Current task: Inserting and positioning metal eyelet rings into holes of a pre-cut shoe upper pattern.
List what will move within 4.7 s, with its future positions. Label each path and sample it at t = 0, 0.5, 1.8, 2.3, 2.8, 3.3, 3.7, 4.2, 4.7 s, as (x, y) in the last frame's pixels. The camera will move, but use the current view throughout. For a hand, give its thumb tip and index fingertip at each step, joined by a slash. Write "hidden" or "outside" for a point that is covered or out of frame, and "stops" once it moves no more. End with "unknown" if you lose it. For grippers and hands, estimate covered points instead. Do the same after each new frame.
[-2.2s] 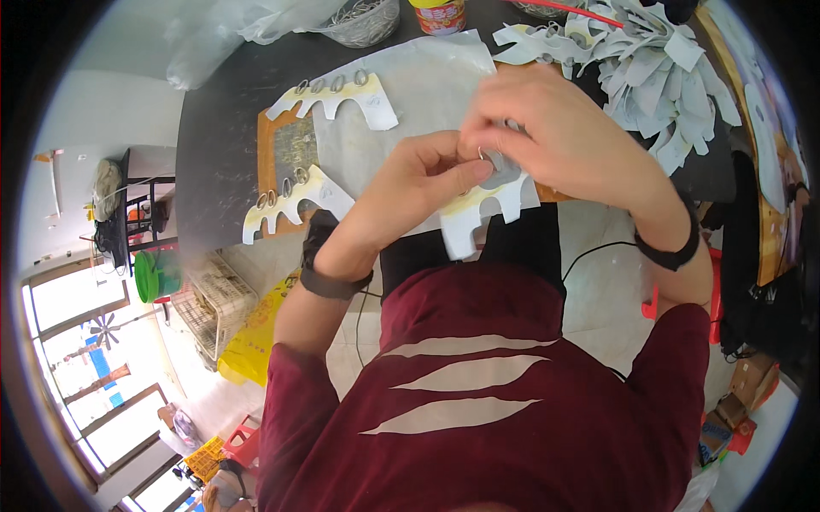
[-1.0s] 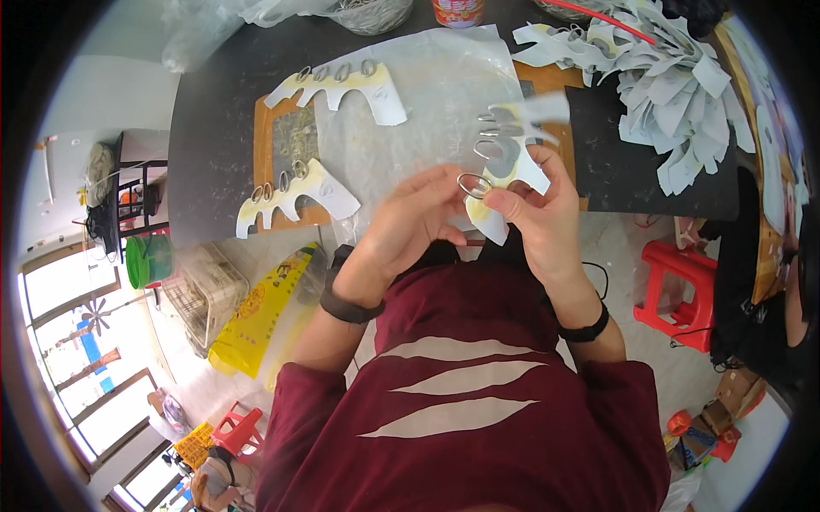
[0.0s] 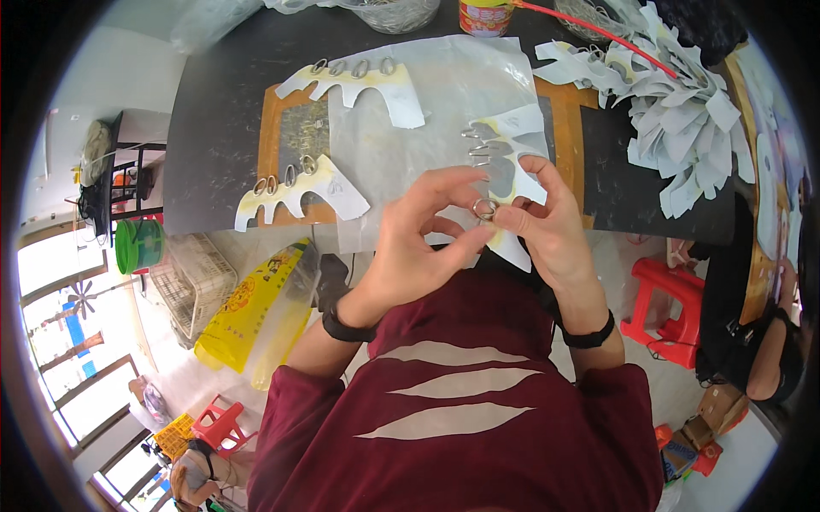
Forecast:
white shoe upper piece with metal rings: (512, 173) (502, 171) (494, 146) (498, 149) (499, 149) (499, 151) (500, 154) (502, 157) (500, 150)
left hand: (478, 222)/(475, 179) (465, 196)/(446, 155) (472, 167)/(468, 167) (483, 193)/(479, 189) (483, 193)/(479, 189) (480, 186)/(483, 179) (485, 188)/(485, 182) (486, 190)/(489, 183) (487, 197)/(487, 187)
right hand: (499, 211)/(511, 168) (510, 214)/(546, 192) (500, 187)/(522, 163) (503, 207)/(517, 173) (509, 209)/(505, 182) (503, 196)/(520, 159) (507, 205)/(525, 168) (507, 211)/(525, 171) (502, 210)/(507, 172)

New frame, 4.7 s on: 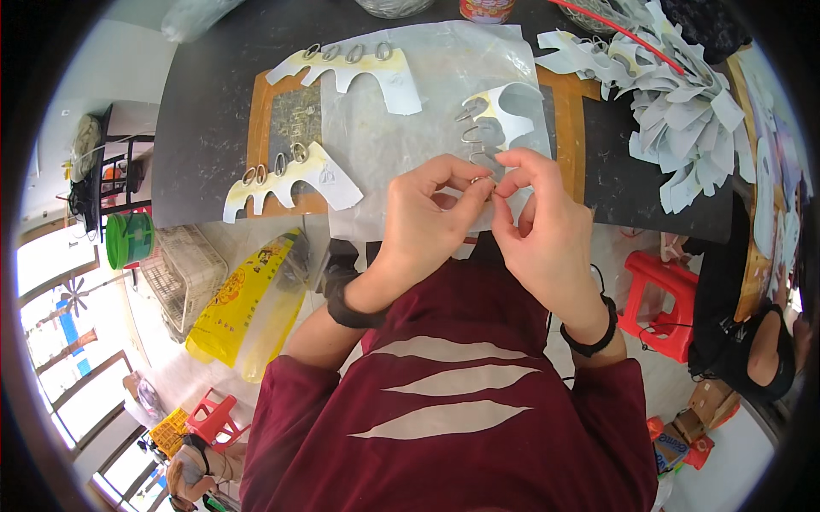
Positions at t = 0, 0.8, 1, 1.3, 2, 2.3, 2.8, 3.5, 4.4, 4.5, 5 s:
white shoe upper piece with metal rings: (501, 138) (508, 148) (504, 141) (512, 144) (515, 138) (513, 133) (507, 130) (527, 149) (540, 150) (535, 147) (543, 134)
left hand: (486, 186)/(486, 176) (487, 179)/(489, 174) (487, 184)/(488, 179) (492, 196)/(492, 183) (486, 196)/(510, 156) (483, 194)/(501, 143) (492, 186)/(504, 142) (490, 176)/(499, 141) (492, 167)/(498, 171) (490, 164)/(493, 171) (509, 179)/(504, 183)
right hand: (502, 200)/(508, 160) (513, 203)/(533, 160) (508, 201)/(524, 154) (515, 207)/(543, 156) (513, 199)/(545, 151) (514, 189)/(547, 134) (507, 191)/(543, 141) (512, 196)/(547, 132) (530, 171)/(567, 115) (527, 172)/(574, 121) (526, 190)/(528, 153)

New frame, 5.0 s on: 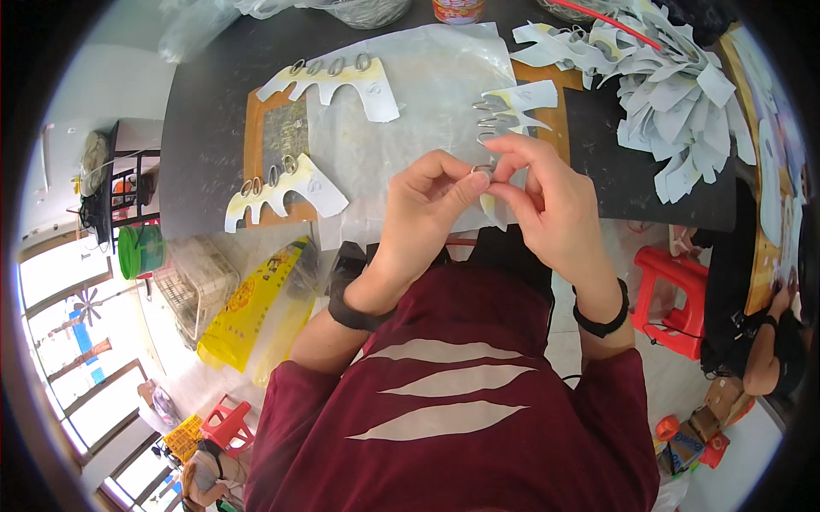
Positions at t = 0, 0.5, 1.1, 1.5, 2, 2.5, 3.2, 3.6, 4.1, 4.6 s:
white shoe upper piece with metal rings: (512, 128) (513, 132) (518, 137) (515, 134) (518, 141) (535, 161) (532, 156) (524, 153) (517, 164) (393, 153)
left hand: (481, 177)/(479, 182) (486, 174)/(485, 175) (489, 175)/(489, 174) (484, 170)/(485, 168) (484, 167)/(487, 167) (502, 179)/(506, 180) (492, 165)/(500, 169) (485, 169)/(488, 146) (484, 201)/(464, 147) (423, 206)/(387, 181)
right hand: (501, 187)/(497, 149) (500, 187)/(511, 178) (513, 187)/(516, 186) (499, 192)/(509, 174) (509, 182)/(520, 182) (520, 205)/(508, 176) (520, 210)/(494, 172) (513, 218)/(487, 193) (514, 187)/(534, 133) (472, 159)/(460, 86)

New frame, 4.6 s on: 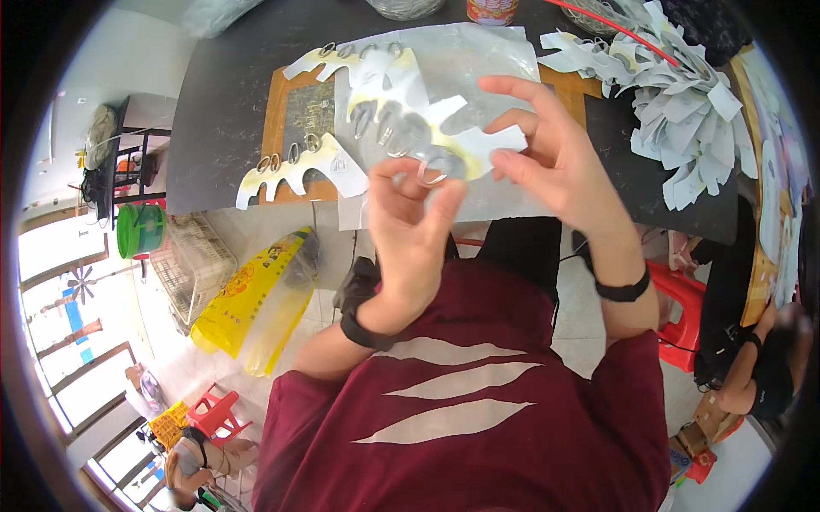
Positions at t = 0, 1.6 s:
white shoe upper piece with metal rings: (429, 134) (450, 160)
left hand: (453, 188)/(420, 161) (510, 167)/(512, 150)
right hand: (504, 147)/(498, 79) (536, 169)/(533, 151)

